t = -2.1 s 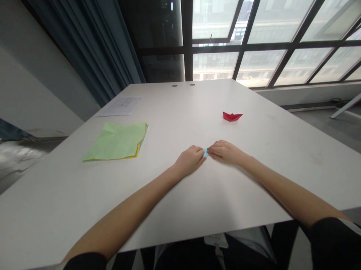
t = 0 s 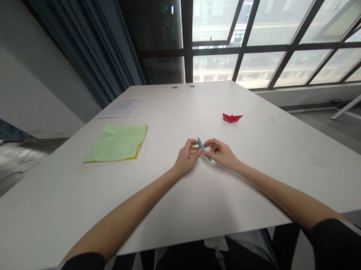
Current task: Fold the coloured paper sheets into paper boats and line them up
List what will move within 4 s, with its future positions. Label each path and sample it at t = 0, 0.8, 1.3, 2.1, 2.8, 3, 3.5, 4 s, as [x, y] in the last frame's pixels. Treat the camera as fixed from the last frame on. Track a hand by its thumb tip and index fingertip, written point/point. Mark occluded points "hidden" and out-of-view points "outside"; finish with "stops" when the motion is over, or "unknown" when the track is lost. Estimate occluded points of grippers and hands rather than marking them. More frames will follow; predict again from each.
left hand: [201, 150]/[198, 144] [196, 147]/[200, 144] [202, 150]/[196, 140] [193, 144]/[193, 139] [195, 145]/[196, 140] [200, 147]/[197, 140] [201, 149]/[196, 146] [200, 146]/[199, 149]
right hand: [205, 153]/[205, 146] [210, 147]/[205, 143] [206, 150]/[210, 144] [212, 140]/[212, 142] [210, 143]/[211, 145] [210, 143]/[211, 145] [208, 144]/[208, 142] [205, 152]/[203, 152]

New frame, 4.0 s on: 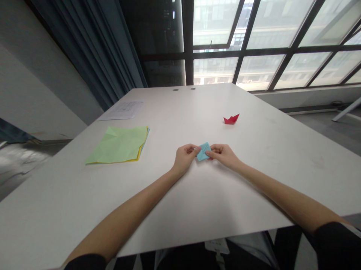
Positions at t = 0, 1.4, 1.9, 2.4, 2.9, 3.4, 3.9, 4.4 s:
right hand: [206, 154]/[204, 154] [212, 148]/[212, 147] [214, 144]/[216, 144] [212, 146]/[212, 147] [209, 148]/[210, 150] [204, 157]/[204, 150] [209, 149]/[208, 150] [212, 147]/[210, 144]

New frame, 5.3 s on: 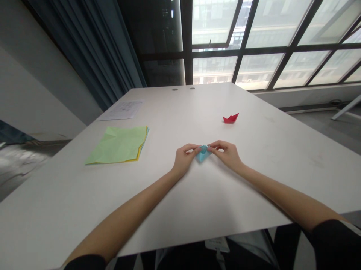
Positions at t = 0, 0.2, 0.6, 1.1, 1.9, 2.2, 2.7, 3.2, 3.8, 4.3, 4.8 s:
light blue paper boat: [203, 154] [200, 152] [201, 155] [201, 158] [206, 147] [204, 148] [200, 151] [208, 150] stops
left hand: [201, 149]/[202, 148] [196, 145]/[196, 143] [199, 147]/[200, 146] [202, 149]/[203, 149] [202, 149]/[202, 143] [203, 151]/[201, 145] [201, 149]/[199, 145] [209, 159]/[206, 154] [209, 157]/[206, 153] [208, 155]/[205, 155] [207, 154]/[203, 157]
right hand: [209, 148]/[208, 148] [209, 148]/[209, 147] [208, 152]/[208, 151] [206, 156]/[206, 152] [209, 147]/[211, 147] [207, 151]/[208, 152] [207, 150]/[207, 150] [211, 143]/[211, 144] [208, 148]/[209, 146] [211, 144]/[211, 146] [214, 141]/[214, 142]

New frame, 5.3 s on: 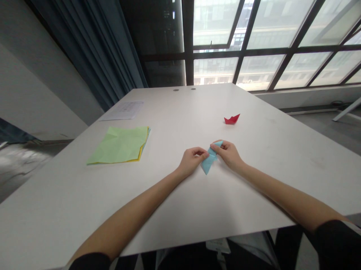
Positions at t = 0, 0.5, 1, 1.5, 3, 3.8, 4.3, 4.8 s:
light blue paper boat: [210, 157] [207, 148] [208, 159] [209, 159] [220, 149] [237, 127] stops
left hand: [210, 154]/[208, 155] [207, 151]/[204, 151] [205, 156]/[206, 155] [208, 162]/[208, 156] [214, 170]/[200, 148] unknown
right hand: [211, 146]/[212, 147] [211, 148]/[212, 146] [212, 158]/[207, 156] [213, 160]/[209, 159] [221, 146]/[221, 147] [241, 124]/[239, 124] [238, 119]/[235, 118] [213, 161]/[205, 148]

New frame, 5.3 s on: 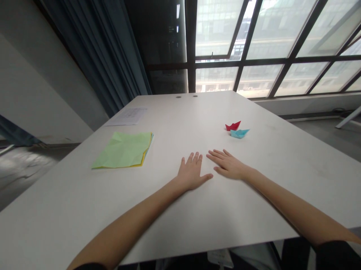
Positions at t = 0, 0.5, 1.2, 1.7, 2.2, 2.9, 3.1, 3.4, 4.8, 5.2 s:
light green paper sheet: [125, 150] [125, 150] [127, 145] [181, 147] [190, 160] [203, 157] [204, 157] [205, 158] [205, 163] [206, 163]
left hand: [213, 175]/[203, 156] [154, 150]/[146, 149] [137, 141]/[135, 140] [187, 157]/[187, 158] [211, 177]/[210, 173] [187, 153]/[184, 148] [187, 153]/[182, 147] [184, 151]/[184, 150] [201, 167]/[203, 155] [201, 168]/[195, 153]

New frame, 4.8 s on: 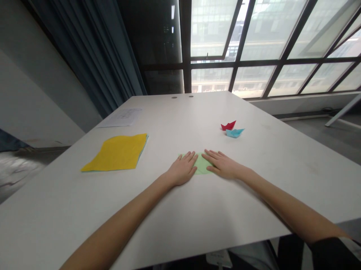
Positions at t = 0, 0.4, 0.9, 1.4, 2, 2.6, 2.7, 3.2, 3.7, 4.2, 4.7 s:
light green paper sheet: [200, 164] [202, 163] [211, 174] [208, 170] [202, 164] [203, 157] [206, 163] [203, 159] [203, 158] [203, 161] [205, 166]
left hand: [197, 168]/[199, 156] [197, 169]/[191, 153] [201, 178]/[201, 157] [197, 168]/[192, 149] [191, 158]/[189, 148] [192, 163]/[184, 148] [192, 165]/[188, 150] [185, 157]/[179, 147] [182, 151]/[184, 145] [184, 151]/[182, 149] [177, 158]/[185, 158]
right hand: [207, 168]/[202, 155] [210, 170]/[208, 153] [212, 163]/[209, 158] [208, 169]/[208, 163] [214, 169]/[212, 171] [224, 144]/[224, 145] [224, 145]/[223, 145] [219, 157]/[219, 146] [218, 156]/[219, 145] unknown

